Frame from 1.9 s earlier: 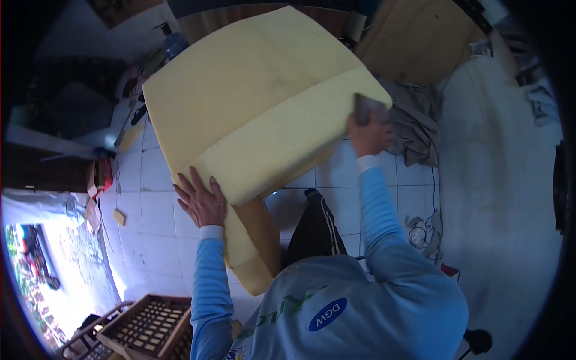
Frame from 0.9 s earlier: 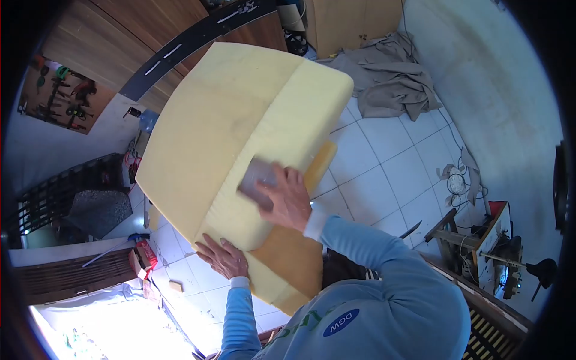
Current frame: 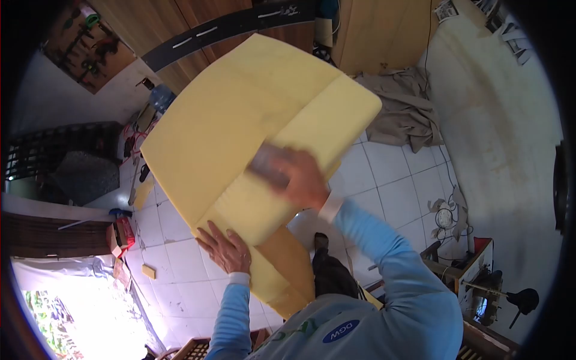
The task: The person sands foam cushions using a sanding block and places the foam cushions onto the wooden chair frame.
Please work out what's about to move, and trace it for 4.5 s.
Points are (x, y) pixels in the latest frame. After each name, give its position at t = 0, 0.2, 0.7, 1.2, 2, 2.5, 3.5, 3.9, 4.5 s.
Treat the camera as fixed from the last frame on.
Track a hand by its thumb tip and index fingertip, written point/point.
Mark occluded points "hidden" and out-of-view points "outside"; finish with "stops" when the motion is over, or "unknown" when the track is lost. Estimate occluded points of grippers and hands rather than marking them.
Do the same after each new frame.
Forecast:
grey-brown sanding block: (271, 165) (329, 96) (300, 133) (359, 78) (368, 59) (366, 107) (313, 158) (311, 184) (256, 231)
left hand: (231, 233)/(208, 224) (229, 231)/(207, 223) (234, 229)/(208, 221) (237, 229)/(208, 221) (235, 225)/(210, 215) (237, 223)/(209, 218) (204, 236)/(197, 221) (179, 200)/(166, 187) (192, 189)/(181, 175)
right hand: (276, 183)/(275, 159) (314, 115)/(324, 102) (312, 155)/(299, 132) (364, 94)/(358, 74) (377, 71)/(370, 55) (358, 123)/(368, 106) (301, 176)/(316, 158) (292, 198)/(316, 186) (246, 248)/(257, 230)

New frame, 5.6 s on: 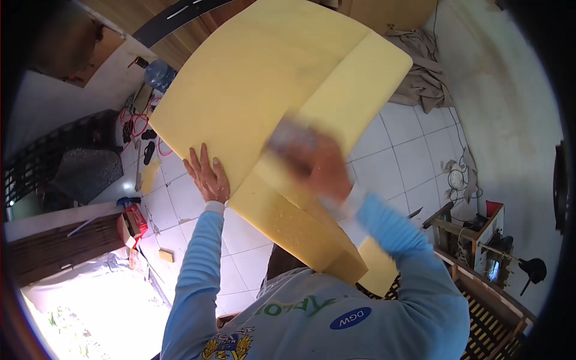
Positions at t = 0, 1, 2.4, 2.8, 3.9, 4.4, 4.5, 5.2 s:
grey-brown sanding block: (292, 144) (319, 145) (323, 201) (305, 202) (354, 125) (390, 99) (390, 97) (376, 106)
left hand: (216, 161)/(203, 147) (216, 164)/(204, 148) (270, 218)/(234, 191) (268, 213)/(232, 186) (263, 212)/(238, 195) (266, 211)/(249, 196) stops
right hand: (298, 170)/(292, 147) (296, 172)/(306, 149) (326, 224)/(322, 205) (315, 231)/(310, 214) (370, 147)/(353, 123) (413, 107)/(397, 87) (412, 107)/(400, 90) (389, 120)/(379, 100)

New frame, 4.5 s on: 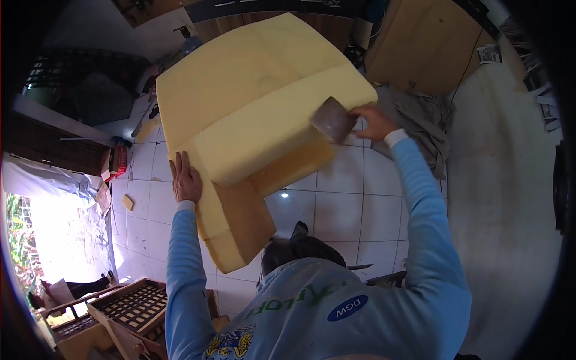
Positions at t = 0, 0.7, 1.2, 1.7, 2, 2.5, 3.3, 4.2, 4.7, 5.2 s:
grey-brown sanding block: (334, 120) (309, 119) (255, 153) (278, 139) (380, 76) (423, 77) (339, 99) (370, 98) (370, 155) (404, 161)
left hand: (191, 169)/(184, 152) (191, 170)/(183, 153) (191, 172)/(183, 155) (219, 155)/(197, 147) (245, 139)/(222, 133) (332, 125)/(313, 106) (308, 113)/(289, 100) (312, 133)/(301, 100) (251, 154)/(228, 135) (350, 80)/(335, 69)
right hand: (354, 134)/(348, 117) (322, 137)/(311, 114) (280, 165)/(247, 155) (300, 150)/(273, 138) (383, 98)/(372, 71) (415, 91)/(420, 71) (359, 115)/(336, 99) (357, 113)/(372, 89) (356, 165)/(379, 149) (400, 160)/(404, 162)

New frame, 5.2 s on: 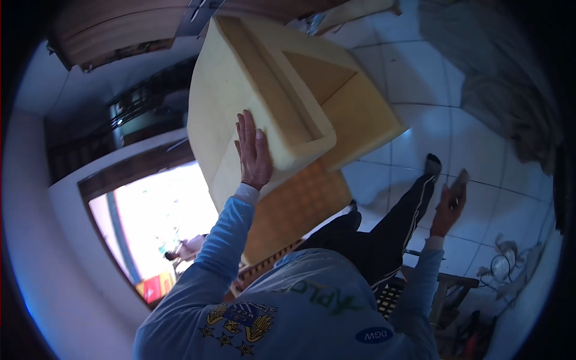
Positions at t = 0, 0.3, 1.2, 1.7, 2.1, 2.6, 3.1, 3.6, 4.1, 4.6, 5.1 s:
grey-brown sanding block: (458, 187) (459, 192) (442, 174) (451, 179) (421, 153) (291, 154) (249, 150) (219, 153) (433, 190) (359, 310) (346, 313)
left hand: (258, 131)/(245, 114) (261, 132)/(249, 111) (280, 126)/(253, 105) (287, 148)/(256, 113) (290, 147)/(257, 111) (283, 179)/(242, 127) (235, 175)/(222, 156) (245, 200)/(229, 179) (232, 200)/(220, 195) (312, 270)/(344, 247) (335, 329)/(370, 291)
right hand: (446, 188)/(462, 184) (450, 192)/(460, 193) (435, 177)/(443, 175) (443, 183)/(453, 181) (408, 166)/(423, 147) (293, 174)/(286, 141) (269, 172)/(242, 146) (235, 169)/(213, 149) (421, 172)/(438, 157) (340, 324)/(371, 299) unknown

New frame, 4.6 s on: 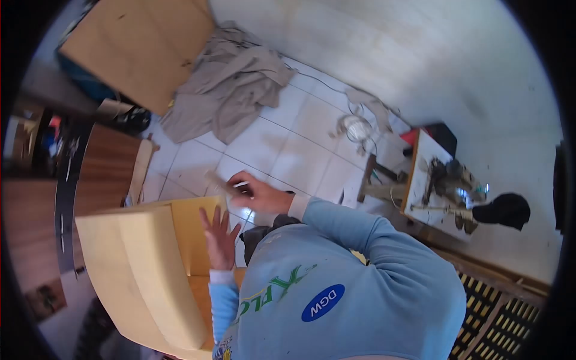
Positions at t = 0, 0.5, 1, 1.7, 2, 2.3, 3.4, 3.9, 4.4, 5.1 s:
grey-brown sanding block: (226, 187) (244, 209) (205, 277) (203, 285) (201, 281) (203, 283) (202, 290) (207, 284) (207, 288) (231, 290)
left hand: (203, 226)/(207, 209) (244, 210)/(232, 191) (201, 281)/(208, 262) (200, 289)/(203, 273) (202, 284)/(206, 270) (207, 287)/(209, 273) (210, 292)/(204, 279) (203, 289)/(201, 276) (202, 292)/(199, 280) (227, 295)/(221, 283)
right hand: (233, 201)/(229, 185) (521, 174)/(537, 202) outside unknown

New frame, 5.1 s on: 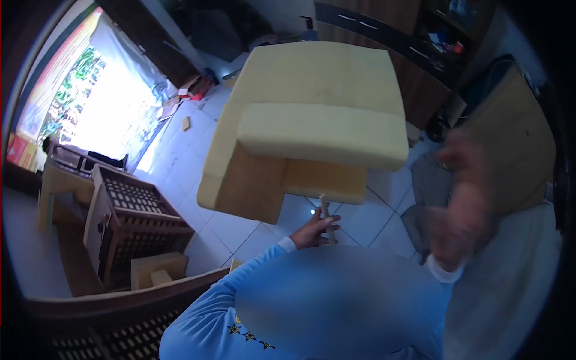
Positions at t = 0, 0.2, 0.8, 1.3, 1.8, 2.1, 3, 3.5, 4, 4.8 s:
grey-brown sanding block: (327, 219) (342, 227) outside hidden hidden hidden hidden hidden hidden hidden
yellow foam-covered wooden armchair: (306, 126) (306, 126) (306, 126) (306, 126) (306, 126) (327, 120) (345, 98) (310, 96) (294, 112) (296, 116)
left hand: (330, 218)/(330, 208) (344, 230)/(351, 227) (353, 220)/(359, 215) (253, 232)/(255, 226) (198, 183)/(209, 183) (237, 180)/(256, 180) (292, 54)/(313, 61) (238, 52)/(262, 45) (219, 98)/(233, 109) (182, 138)/(184, 138)
right hand: (415, 212)/(461, 150) (342, 249)/(349, 226) outside outside (347, 241)/(351, 238) (295, 207)/(296, 202) (369, 84)/(384, 73) (319, 93)/(318, 66) (270, 105)/(266, 91) (275, 113)/(275, 98)

